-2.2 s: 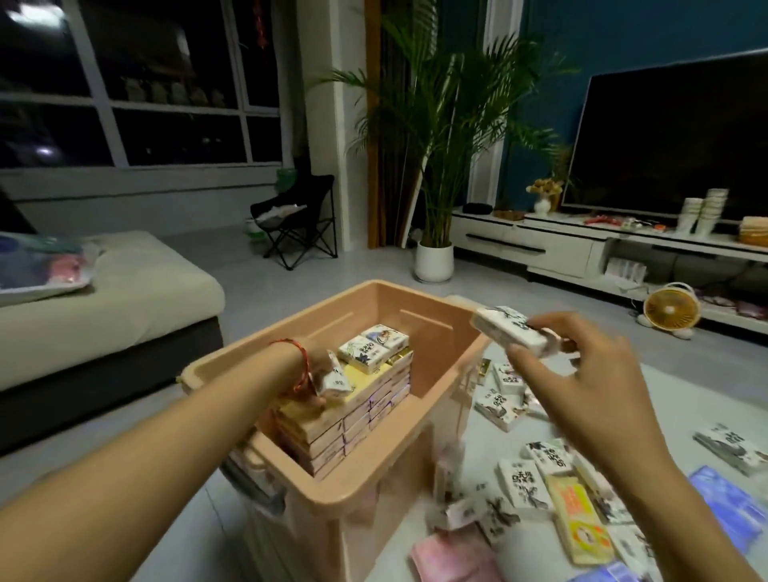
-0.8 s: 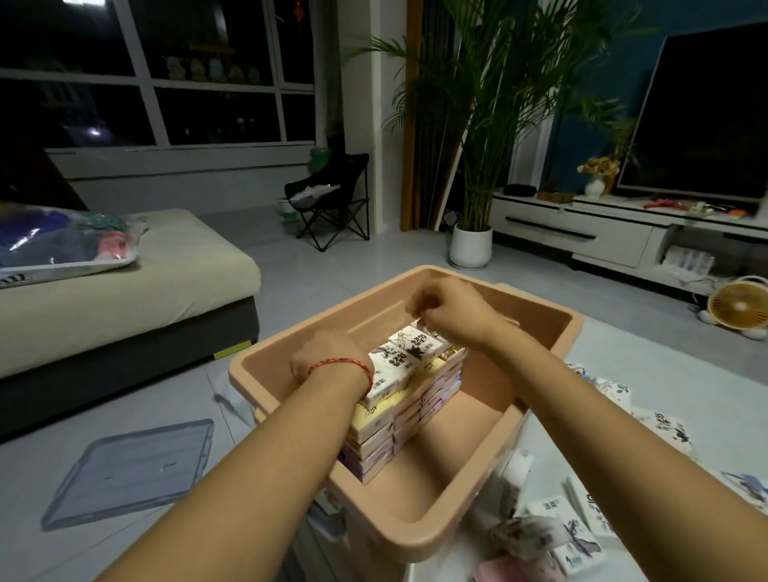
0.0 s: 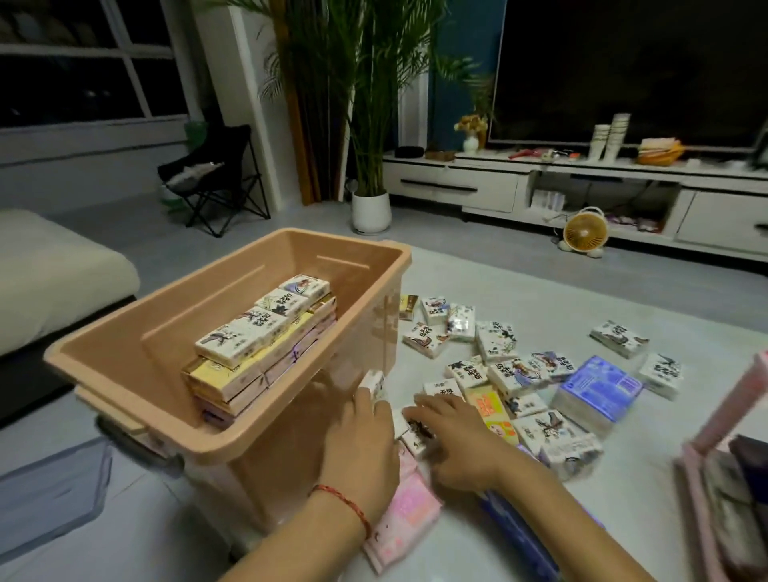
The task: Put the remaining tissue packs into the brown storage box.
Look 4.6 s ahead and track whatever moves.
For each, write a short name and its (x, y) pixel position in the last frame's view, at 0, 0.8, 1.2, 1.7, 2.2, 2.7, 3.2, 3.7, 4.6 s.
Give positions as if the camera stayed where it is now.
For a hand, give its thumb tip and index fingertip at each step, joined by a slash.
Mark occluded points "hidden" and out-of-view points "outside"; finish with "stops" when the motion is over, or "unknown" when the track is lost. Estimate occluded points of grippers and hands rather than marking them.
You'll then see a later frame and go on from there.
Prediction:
white tissue pack with brown warrior: (397, 425) (240, 303) hidden hidden hidden (221, 333) stops
white tissue pack with ink drawing: (418, 434) (370, 232) (267, 281) (252, 318) (251, 321) (254, 313) stops
white illustrated tissue pack: (372, 385) (372, 385) (372, 385) (372, 385) (372, 385) (380, 383) (387, 381) (407, 316) (252, 269)
white tissue pack with grey figure: (443, 391) (443, 391) (443, 391) (443, 391) (443, 391) (443, 391) (435, 408) (486, 292) (295, 279)
left hand: (398, 424)/(390, 391) (200, 301)/(202, 298) (236, 320)/(248, 329) (258, 339)/(237, 335) (247, 356)/(229, 358) (359, 258)/(336, 272) (378, 415)/(396, 355) (418, 323)/(408, 267) (247, 272)/(217, 254)
right hand: (429, 454)/(396, 397) (344, 266)/(359, 187) (265, 302)/(245, 256) (274, 328)/(248, 298) (272, 330)/(251, 302) (377, 232)/(363, 216) (434, 420)/(420, 371) (473, 320)/(487, 260) (273, 264)/(257, 253)

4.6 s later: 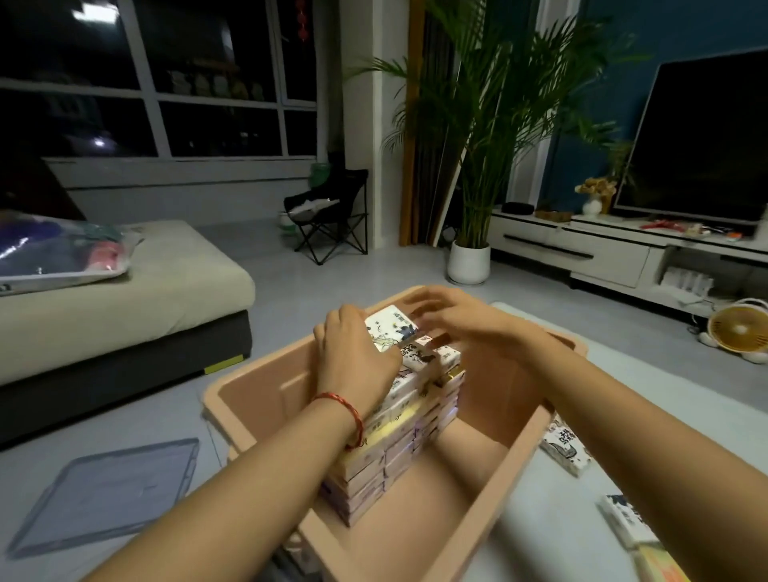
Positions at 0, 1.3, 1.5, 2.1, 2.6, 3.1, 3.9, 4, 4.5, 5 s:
white illustrated tissue pack: (390, 328) (405, 355) (405, 355) (405, 355) (405, 355) (405, 355) (405, 355) (405, 355) (405, 355) hidden
white tissue pack with grey figure: (434, 348) (422, 332) (422, 334) (429, 340) stops
white tissue pack with blue figure: (721, 554) (721, 554) (721, 554) (721, 554) (721, 554) (721, 554) (721, 554) (702, 545) (705, 449) (411, 355)
white tissue pack with dark speckles: (674, 487) (674, 487) (674, 487) (674, 487) (674, 487) (674, 487) (674, 487) (674, 487) (674, 487) (707, 347)
left hand: (393, 335)/(366, 310) (367, 387)/(366, 366) (376, 390)/(367, 367) (381, 397)/(368, 364) (427, 398)/(400, 412) (416, 286)/(411, 323) outside outside/(573, 572) (695, 395)/(731, 461) (410, 355)/(402, 360)
right hand: (417, 329)/(400, 313) (428, 358)/(421, 340) (432, 361)/(427, 347) (439, 410)/(408, 414) (439, 387)/(431, 393) (546, 301)/(518, 296) (696, 546)/(734, 508) (681, 541)/(719, 508) (692, 455)/(728, 449) (697, 367)/(736, 342)

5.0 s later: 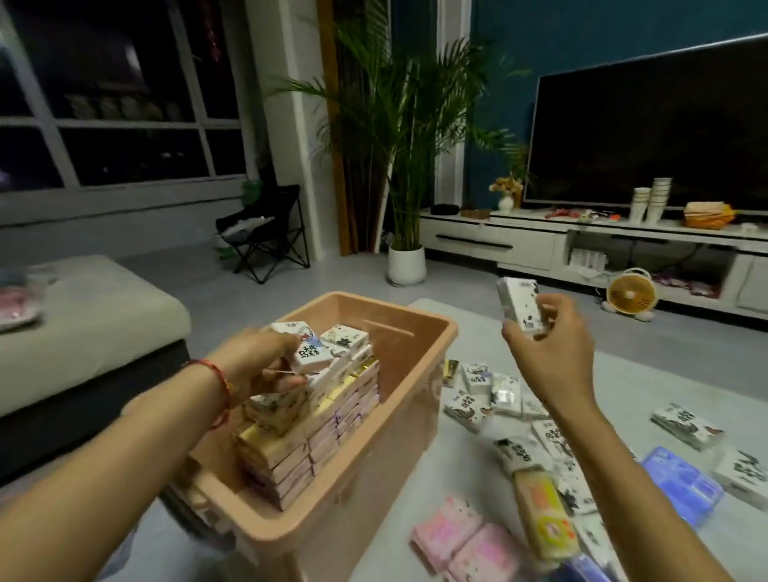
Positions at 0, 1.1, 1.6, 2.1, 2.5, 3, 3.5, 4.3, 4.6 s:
white tissue pack with blue figure: (302, 346) (331, 336) (323, 334) (321, 335) (318, 337) stops
white tissue pack with dark speckles: (522, 305) (330, 322) stops
white tissue pack with black figure: (523, 454) hidden hidden hidden hidden hidden (519, 442) (269, 373) (274, 373)
white tissue pack with ink print: hidden hidden hidden hidden hidden (543, 425) (540, 424) (291, 340) (284, 346)
left hand: (300, 346)/(296, 351) (336, 339)/(327, 354) (317, 339)/(315, 351) (301, 344)/(306, 352) (290, 342)/(306, 345) (518, 454)/(533, 430) (512, 443)/(499, 422) (284, 366)/(270, 381) (249, 357)/(246, 369)
right hand: (509, 320)/(533, 298) (351, 321)/(346, 320) (350, 329)/(341, 332) (354, 352)/(348, 359) (359, 326)/(341, 342) (569, 418)/(549, 395) (543, 448)/(549, 418) (300, 354)/(312, 334) (294, 358)/(287, 350)

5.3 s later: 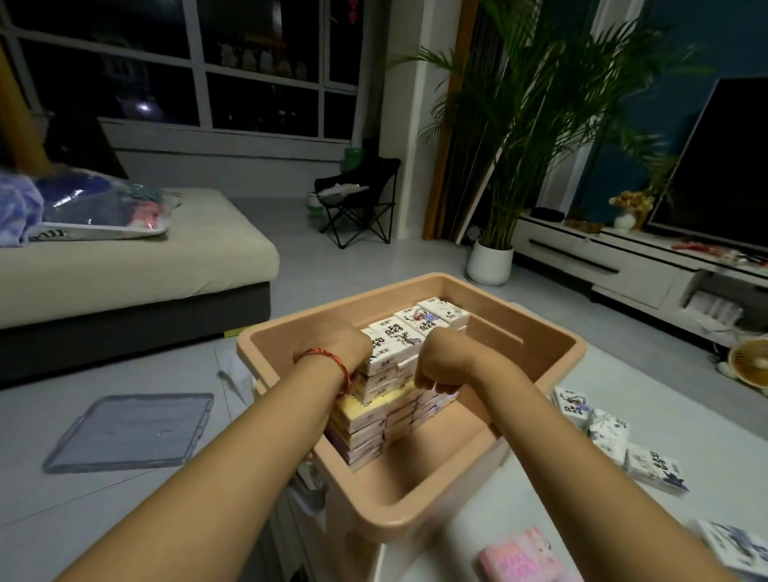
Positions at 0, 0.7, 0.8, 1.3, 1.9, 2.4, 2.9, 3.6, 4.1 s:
white tissue pack with dark green drawing: outside outside outside outside outside outside outside (436, 309) (433, 304)
white tissue pack with blue and red figure: hidden hidden hidden hidden outside (745, 544) outside (444, 297) (446, 290)
left hand: (352, 342)/(353, 352) (353, 357)/(359, 378) (351, 367)/(354, 384) (357, 375)/(358, 401) (643, 505)/(652, 504) outside/(695, 559) outside (455, 317)/(437, 294) (442, 316)/(418, 291)
right hand: (425, 368)/(421, 378) (402, 383)/(376, 400) (400, 380)/(374, 401) (405, 385)/(378, 402) outside/(745, 460) (710, 544)/(713, 511) (732, 393)/outside (435, 306)/(427, 291) (451, 310)/(435, 290)

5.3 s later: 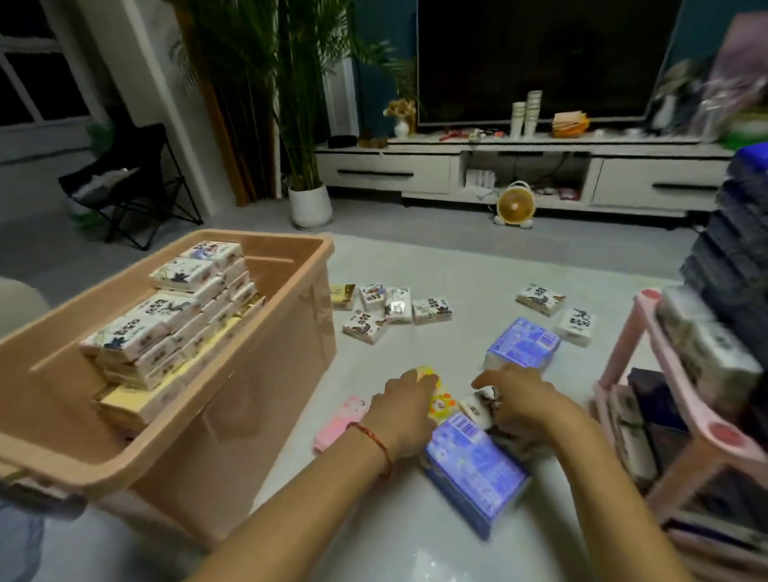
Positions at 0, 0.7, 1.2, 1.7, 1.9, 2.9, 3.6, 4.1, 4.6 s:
white tissue pack with purple figure: (478, 410) (458, 350) (205, 227) hidden hidden (134, 311) (130, 316) stops
white tissue pack with blue swirl figure: hidden (542, 460) (467, 291) (147, 288) (146, 289) (153, 291) stops
left hand: (438, 418)/(435, 371) (447, 347)/(456, 331) (216, 229)/(202, 225) (119, 296)/(90, 306) (101, 295)/(50, 296) (138, 331)/(108, 326) (131, 209)/(138, 192) (379, 368)/(382, 333) (382, 332)/(370, 311)
right hand: (489, 406)/(471, 377) (545, 463)/(519, 403) (447, 334)/(460, 224) (176, 284)/(119, 268) (177, 288)/(126, 271) (194, 318)/(182, 345) (282, 215)/(251, 206) (432, 318)/(432, 288) (408, 312)/(426, 294)

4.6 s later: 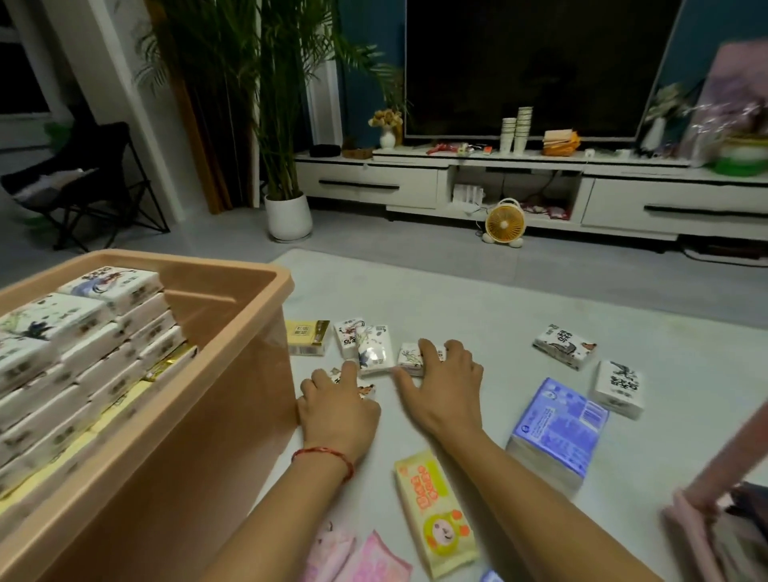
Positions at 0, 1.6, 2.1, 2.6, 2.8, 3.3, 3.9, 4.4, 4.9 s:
white tissue pack with brown drawing: (353, 384) hidden hidden (157, 460) (122, 475) stops
white tissue pack with calligraphy: (419, 356) hidden (204, 423) (205, 420) (166, 425) (166, 425) (166, 425) (166, 425) hidden
glossy white tissue pack: (376, 348) (376, 348) (376, 348) (376, 348) (376, 348) (366, 312) (347, 246) outside (69, 578)
white tissue pack with colourful figure: (350, 336) (350, 336) (350, 336) (350, 336) (350, 336) (350, 336) (389, 264) (21, 274) (214, 401)

